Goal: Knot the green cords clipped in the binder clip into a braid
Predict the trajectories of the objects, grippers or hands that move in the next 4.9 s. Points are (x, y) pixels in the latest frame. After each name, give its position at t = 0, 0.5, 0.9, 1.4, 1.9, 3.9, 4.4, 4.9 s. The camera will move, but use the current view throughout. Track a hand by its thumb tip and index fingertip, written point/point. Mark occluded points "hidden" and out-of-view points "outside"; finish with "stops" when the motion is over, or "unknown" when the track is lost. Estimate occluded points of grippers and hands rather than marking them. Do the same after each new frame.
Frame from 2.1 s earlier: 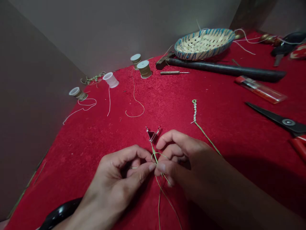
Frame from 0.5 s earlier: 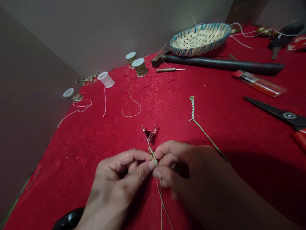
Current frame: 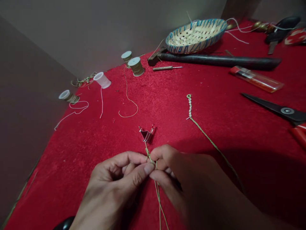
green cords being braided: (153, 162) (151, 163) (150, 163) (149, 165) (151, 167) (147, 167) (149, 166) (150, 167)
left hand: (154, 155)/(153, 160) (153, 159)/(149, 173) (157, 143)/(167, 164) (153, 156)/(151, 160) unknown
right hand: (159, 167)/(148, 171) (160, 171)/(148, 172) (153, 176)/(156, 194) (158, 170)/(154, 186) (160, 168)/(158, 188) (136, 195)/(138, 180) (154, 191)/(151, 174) (155, 176)/(153, 168)

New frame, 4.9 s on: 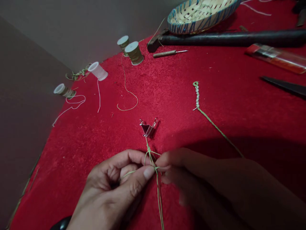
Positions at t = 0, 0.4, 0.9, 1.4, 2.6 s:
left hand: (157, 161)/(152, 172) (156, 165)/(149, 172) (154, 163)/(150, 172) (154, 164)/(152, 170) (156, 173)/(152, 171)
right hand: (158, 173)/(156, 164) (164, 160)/(156, 171) (171, 159)/(155, 161) (156, 160)/(147, 158) (174, 161)/(158, 177)

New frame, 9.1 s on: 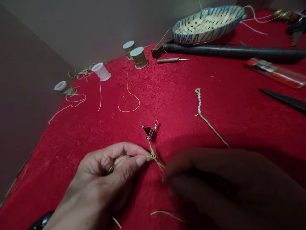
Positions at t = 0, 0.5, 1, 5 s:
green cords being braided: (156, 160) (155, 158) (155, 157) (146, 161)
left hand: (152, 151)/(146, 169) (154, 136)/(151, 146) (142, 148)/(136, 166) (139, 169)/(140, 176)
right hand: (173, 176)/(158, 194) (182, 174)/(172, 171) (183, 173)/(179, 188) (166, 171)/(178, 192)

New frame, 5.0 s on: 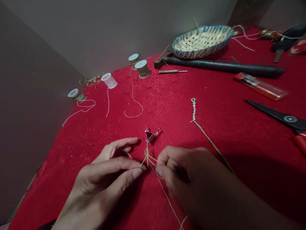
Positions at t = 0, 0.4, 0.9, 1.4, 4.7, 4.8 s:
green cords being braided: (149, 160) (151, 160) (153, 161) (151, 161) (147, 165) (148, 166)
left hand: (143, 165)/(144, 172) (158, 156)/(160, 163) (153, 156)/(148, 165) (153, 152)/(150, 163) (151, 154)/(148, 170) (153, 155)/(149, 171)
right hand: (165, 169)/(175, 185) (163, 168)/(173, 185) (161, 170)/(162, 178) (164, 168)/(165, 190) (161, 152)/(156, 164) (162, 150)/(156, 162)

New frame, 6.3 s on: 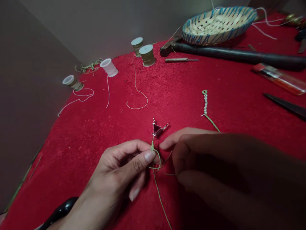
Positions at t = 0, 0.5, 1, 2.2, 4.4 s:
left hand: (160, 151)/(160, 168) (161, 150)/(160, 170) (158, 150)/(160, 174) (166, 159)/(155, 168) (166, 153)/(142, 165)

